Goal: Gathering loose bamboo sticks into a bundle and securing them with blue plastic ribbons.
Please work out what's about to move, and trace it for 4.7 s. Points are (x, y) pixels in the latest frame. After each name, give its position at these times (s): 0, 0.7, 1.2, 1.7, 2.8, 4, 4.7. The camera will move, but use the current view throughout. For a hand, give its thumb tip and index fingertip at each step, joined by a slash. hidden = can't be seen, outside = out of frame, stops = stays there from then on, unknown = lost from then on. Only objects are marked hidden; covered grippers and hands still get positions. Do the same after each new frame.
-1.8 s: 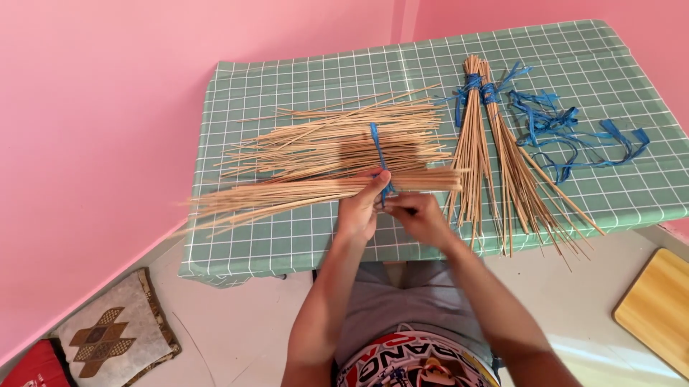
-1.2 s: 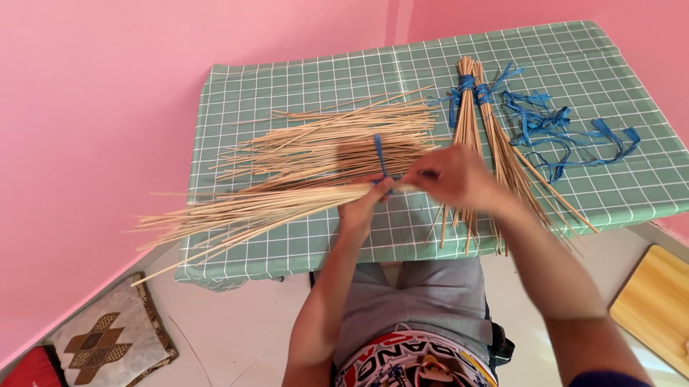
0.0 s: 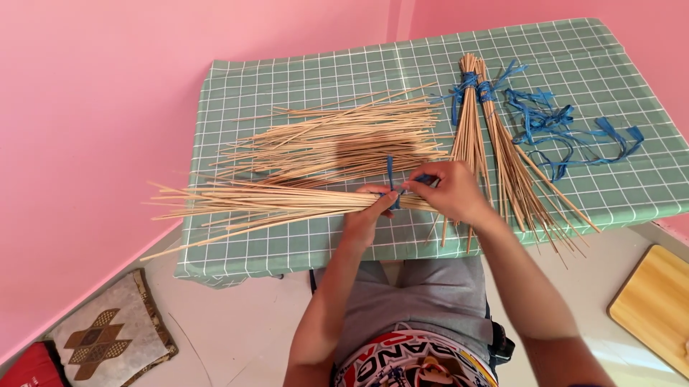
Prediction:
blue plastic ribbon: (395, 199) (392, 198) (387, 198) (385, 200) stops
left hand: (395, 194)/(388, 194) (392, 190)/(387, 187) (384, 190)/(380, 186) (381, 192)/(379, 188) (382, 195)/(381, 189) (378, 189)/(378, 192) (378, 188)/(376, 191)
right hand: (410, 188)/(411, 184) (397, 185)/(414, 177) (391, 193)/(393, 186) (388, 190)/(407, 180) (389, 191)/(385, 188) (384, 196)/(382, 190) (383, 200)/(384, 181)

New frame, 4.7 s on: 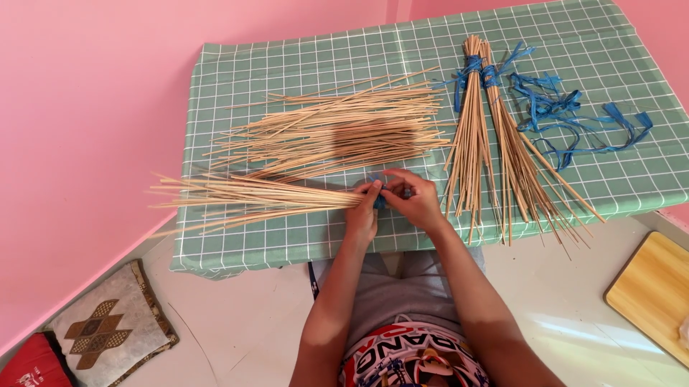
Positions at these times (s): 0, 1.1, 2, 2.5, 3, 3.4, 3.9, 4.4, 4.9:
thick bundle of bamboo sticks: (308, 198) (308, 206) (309, 190) (331, 163) (444, 174) (497, 139) (501, 145) (503, 153) (506, 159)
blue plastic ribbon: (379, 197) (382, 199) (376, 197) (388, 210) (398, 255) (400, 184) (393, 181) (402, 155) (416, 139)
left hand: (376, 182)/(375, 185) (380, 185)/(380, 195) (377, 169)/(373, 176) (393, 182)/(386, 188) (418, 239)/(405, 240) (299, 176)/(337, 163) (333, 175)/(352, 154) (398, 208)/(408, 198) (344, 211)/(335, 232)
right hand: (382, 194)/(383, 175) (392, 194)/(393, 192) (408, 204)/(402, 212) (410, 223)/(410, 224) (423, 170)/(427, 179) (462, 132)/(468, 136) (463, 143)/(466, 145) (472, 150)/(481, 149) (478, 153)/(493, 154)

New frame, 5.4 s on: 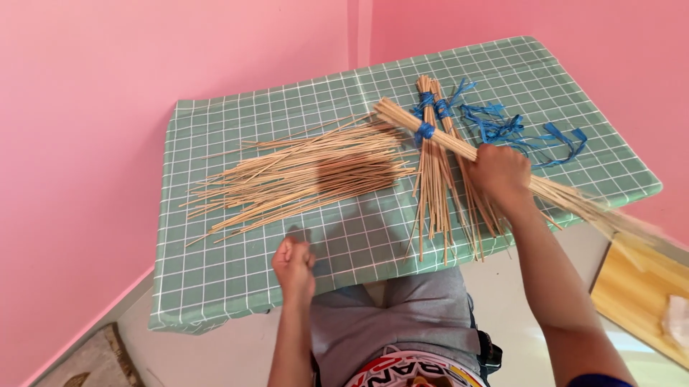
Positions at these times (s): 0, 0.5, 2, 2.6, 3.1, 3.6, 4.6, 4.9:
thick bundle of bamboo sticks: (501, 170) (469, 171) (445, 165) stops
blue plastic ribbon: (425, 130) (441, 102) (428, 110) stops
left hand: (307, 244)/(288, 260) (337, 255)/(346, 251) (308, 217)/(308, 216) (363, 255)/(354, 223) (372, 266)/(376, 257) (368, 244)/(371, 256) (307, 219)/(316, 210) (302, 220)/(311, 212)
right hand: (473, 161)/(486, 165) (462, 158)/(464, 141) (363, 237)/(356, 239) (393, 172)/(389, 172) (440, 136)/(434, 137) (415, 157)/(409, 161) (471, 140)/(477, 106) (431, 156)/(431, 136)

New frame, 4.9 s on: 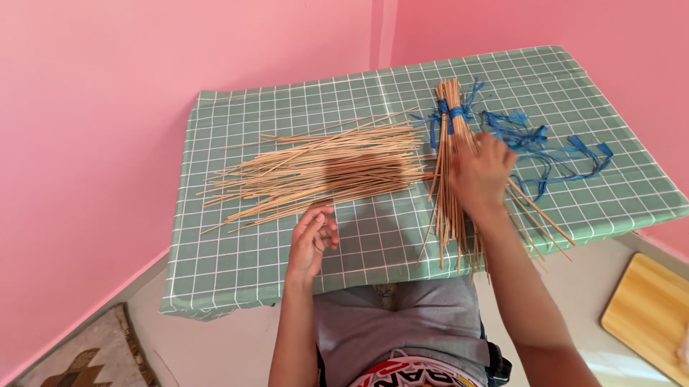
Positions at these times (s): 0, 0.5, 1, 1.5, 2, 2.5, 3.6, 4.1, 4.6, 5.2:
thin bunch of bamboo sticks: hidden (337, 180) (369, 165) (356, 185) (312, 198) (299, 212) (325, 212) stops
left hand: (320, 216)/(329, 209) (324, 209)/(333, 204) (323, 210)/(331, 206) (334, 208)/(336, 191) (259, 200)/(284, 213) (269, 203)/(292, 220) (299, 199)/(331, 215) (299, 204)/(335, 212) (312, 197)/(339, 189) (304, 202)/(328, 203)
right hand: (454, 159)/(455, 140) (386, 176)/(388, 175) (408, 164)/(403, 162) (407, 181)/(401, 181) (390, 199)/(434, 174) (386, 207)/(394, 185) (408, 190)/(419, 173) (381, 174)/(380, 171) (372, 195)/(369, 195) (389, 203)/(432, 177)

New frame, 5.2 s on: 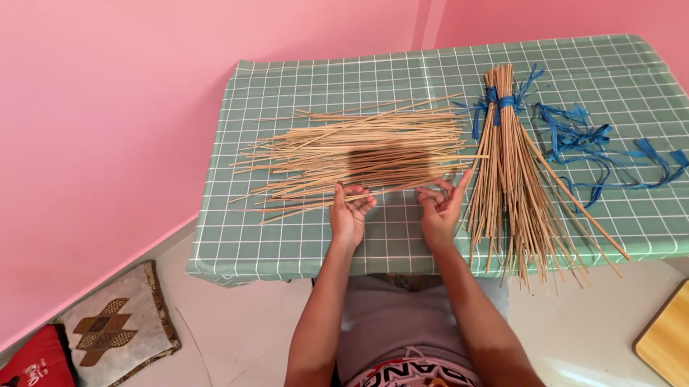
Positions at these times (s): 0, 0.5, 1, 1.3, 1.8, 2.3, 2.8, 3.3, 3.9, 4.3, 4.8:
right hand: (422, 195)/(474, 172) (431, 186)/(442, 181) (431, 162)/(428, 155) (417, 160)/(411, 156) (425, 148)/(422, 148) (389, 181)/(396, 171) (462, 173)/(467, 165) (451, 180)/(463, 177) (447, 181)/(447, 180) (439, 183)/(448, 180) (438, 183)/(448, 179)

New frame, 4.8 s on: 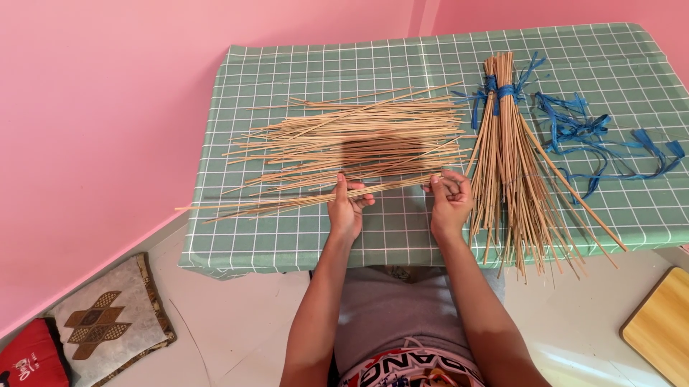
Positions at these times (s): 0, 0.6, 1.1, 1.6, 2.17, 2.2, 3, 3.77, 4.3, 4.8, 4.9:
right hand: (436, 176)/(446, 172) (433, 175)/(444, 173) (441, 175)/(444, 172) (438, 175)/(447, 178) (409, 162)/(411, 162) (412, 163)/(413, 161) (432, 146)/(423, 147) (416, 170)/(436, 152) (451, 178)/(470, 178) (448, 176)/(464, 181) (447, 177)/(464, 180)

